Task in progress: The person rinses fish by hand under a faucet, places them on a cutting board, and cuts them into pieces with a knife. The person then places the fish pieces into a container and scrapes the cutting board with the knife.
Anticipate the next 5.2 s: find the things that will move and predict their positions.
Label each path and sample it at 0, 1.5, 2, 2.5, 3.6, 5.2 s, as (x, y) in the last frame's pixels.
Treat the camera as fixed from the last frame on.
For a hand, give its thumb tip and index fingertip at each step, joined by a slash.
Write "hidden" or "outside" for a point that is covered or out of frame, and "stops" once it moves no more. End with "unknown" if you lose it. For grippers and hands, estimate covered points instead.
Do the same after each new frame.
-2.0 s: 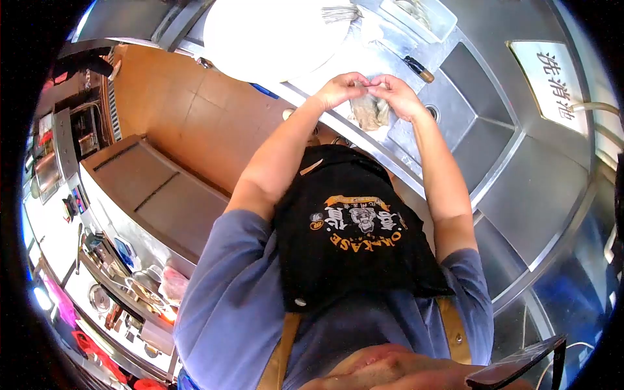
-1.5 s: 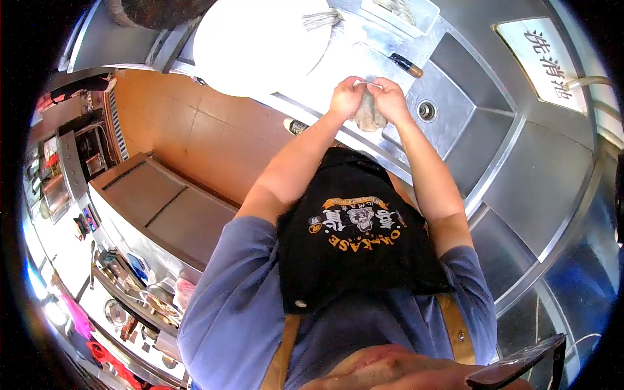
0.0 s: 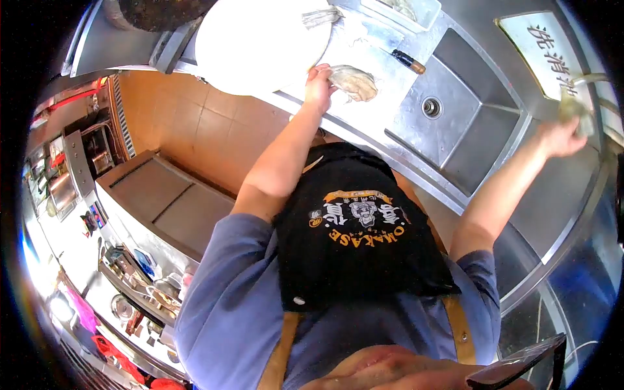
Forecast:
bunch of pale fish pieces: (353, 83) (352, 100) (353, 94) (354, 78) (360, 91) (355, 72)
left hand: (329, 70)/(328, 66) (352, 77)/(351, 74) (345, 69)/(341, 72) (327, 66)/(329, 65) (349, 79)/(357, 75) (334, 61)/(330, 58)
right hand: (574, 115)/(581, 119) (360, 82)/(364, 79) (373, 85)/(375, 85) (511, 147)/(510, 147) (370, 65)/(367, 68) (573, 113)/(580, 123)

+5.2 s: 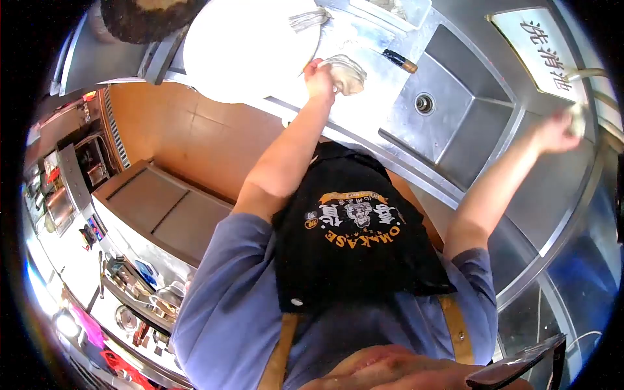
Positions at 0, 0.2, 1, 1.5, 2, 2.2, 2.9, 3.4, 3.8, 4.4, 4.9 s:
bunch of pale fish pieces: (346, 74) (345, 76) (335, 94) (344, 95) (353, 101) (355, 102) (349, 81) (349, 74) (343, 77) (359, 97) (368, 100)
pale fish strip: (576, 121) (420, 33) hidden hidden hidden hidden hidden hidden hidden hidden hidden
pale fish strip: hidden hidden hidden hidden hidden hidden (387, 94) (566, 97) hidden hidden hidden
left hand: (325, 64)/(321, 60) (325, 67)/(322, 59) (331, 72)/(334, 72) (342, 85)/(347, 78) (352, 86)/(355, 81) (355, 90)/(359, 86) (325, 62)/(328, 61) (331, 69)/(333, 64) (331, 67)/(330, 67) (353, 87)/(357, 83) (360, 84)/(363, 82)
right hand: (568, 110)/(575, 120) (419, 37)/(424, 28) (336, 98)/(340, 89) (358, 70)/(354, 75) (357, 84)/(362, 81) (362, 87)/(367, 86) (402, 96)/(400, 100) (559, 87)/(562, 91) (348, 92)/(355, 81) (366, 73)/(362, 76) (367, 83)/(365, 83)

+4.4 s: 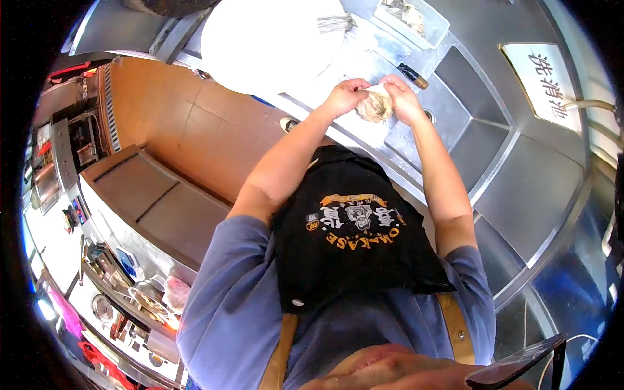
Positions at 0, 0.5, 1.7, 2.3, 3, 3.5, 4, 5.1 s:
bunch of pale fish pieces: (373, 105) (380, 109) (356, 84) (360, 86) (382, 95) (437, 108) (474, 120) (469, 120)
pale fish strip: hidden hidden (463, 165) (532, 93) hidden hidden hidden hidden
left hand: (369, 95)/(373, 92) (375, 93)/(377, 91) (336, 72)/(341, 71) (349, 71)/(358, 65) (378, 82)/(380, 72) unknown
right hand: (383, 84)/(379, 86) (382, 93)/(379, 93) (470, 160)/(466, 158) (550, 108)/(546, 95) (570, 87)/(568, 87) unknown

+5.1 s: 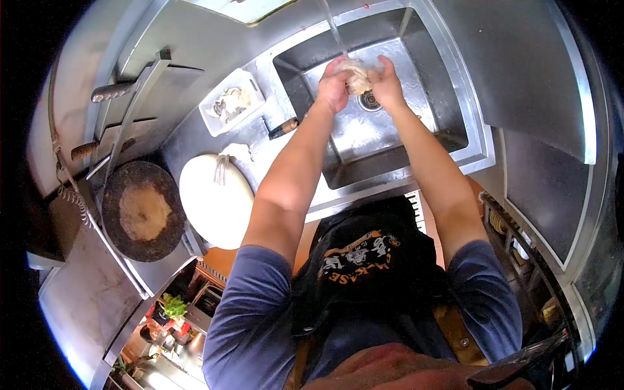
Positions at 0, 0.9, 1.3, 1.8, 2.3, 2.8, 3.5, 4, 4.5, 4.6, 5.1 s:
bunch of pale fish pieces: (358, 78) (353, 80) (344, 91) (332, 114) (317, 132) (340, 89) (346, 99) (324, 144) (320, 155) (325, 154) (312, 139)
left hand: (352, 74)/(345, 57) (348, 74)/(344, 58) (339, 83)/(334, 68) (328, 109)/(324, 88) (311, 132)/(306, 108) (333, 83)/(329, 69) (338, 93)/(339, 74) (317, 133)/(320, 124) (312, 141)/(313, 135) (316, 136)/(319, 133) (289, 138)/(293, 134)
right hand: (366, 68)/(372, 64) (357, 66)/(354, 70) (352, 88)/(355, 83) (335, 108)/(337, 103) (320, 120)/(321, 114) (343, 73)/(343, 78) (350, 91)/(353, 92) (318, 133)/(322, 132) (310, 144)/(314, 141) (313, 144)/(317, 142) (354, 122)/(354, 125)

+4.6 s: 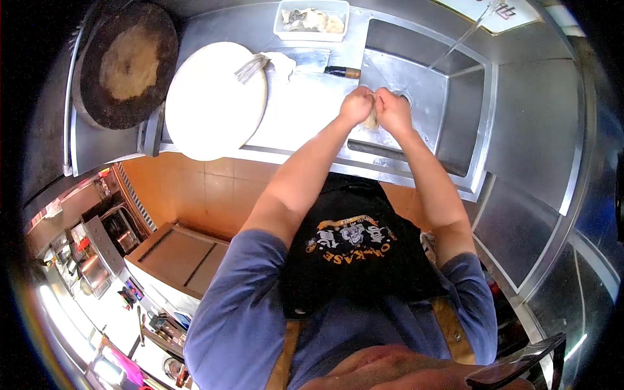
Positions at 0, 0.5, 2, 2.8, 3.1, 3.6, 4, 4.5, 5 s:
bunch of pale fish pieces: (371, 114) (363, 96) (436, 56) (427, 67) (417, 82) (401, 95) (402, 93) (429, 69) (421, 71)
left hand: (372, 96)/(371, 96) (345, 83)/(349, 83) (435, 51)/(432, 39) (421, 49)/(424, 53) (423, 57)/(421, 65) (403, 86)/(409, 80) (403, 90)/(406, 74) (429, 68)/(423, 53) (421, 70)/(416, 55)
right hand: (376, 98)/(378, 99) (410, 106)/(408, 108) (455, 65)/(452, 62) (430, 71)/(436, 63) (420, 75)/(423, 74) (414, 81)/(410, 86) (416, 88)/(413, 91) (440, 73)/(437, 69) (430, 67)/(426, 69)

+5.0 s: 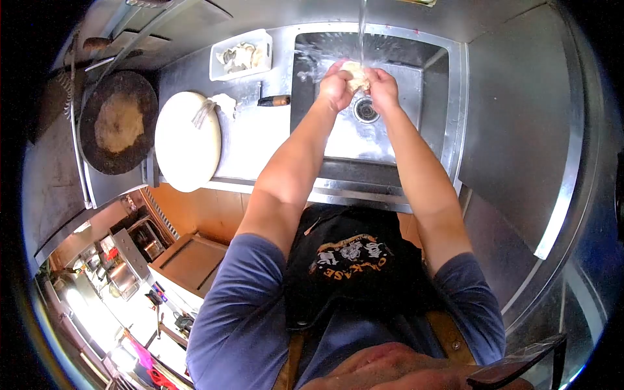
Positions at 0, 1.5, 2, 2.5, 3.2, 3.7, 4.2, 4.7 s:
bunch of pale fish pieces: (355, 77) (360, 99) (366, 102) (351, 79) (342, 80) (367, 86) (359, 85) (358, 81)
left hand: (352, 77)/(348, 60) (352, 84)/(354, 82) (364, 85)/(364, 87) (325, 74)/(326, 73) (343, 65)/(342, 60) (360, 79)/(362, 66) (355, 81)/(360, 65) (361, 85)/(355, 67)
right hand: (363, 70)/(362, 74) (363, 89)/(364, 89) (373, 86)/(375, 88) (404, 79)/(399, 76) (322, 50)/(323, 41) (371, 74)/(372, 73) (364, 78)/(365, 77) (368, 74)/(365, 73)

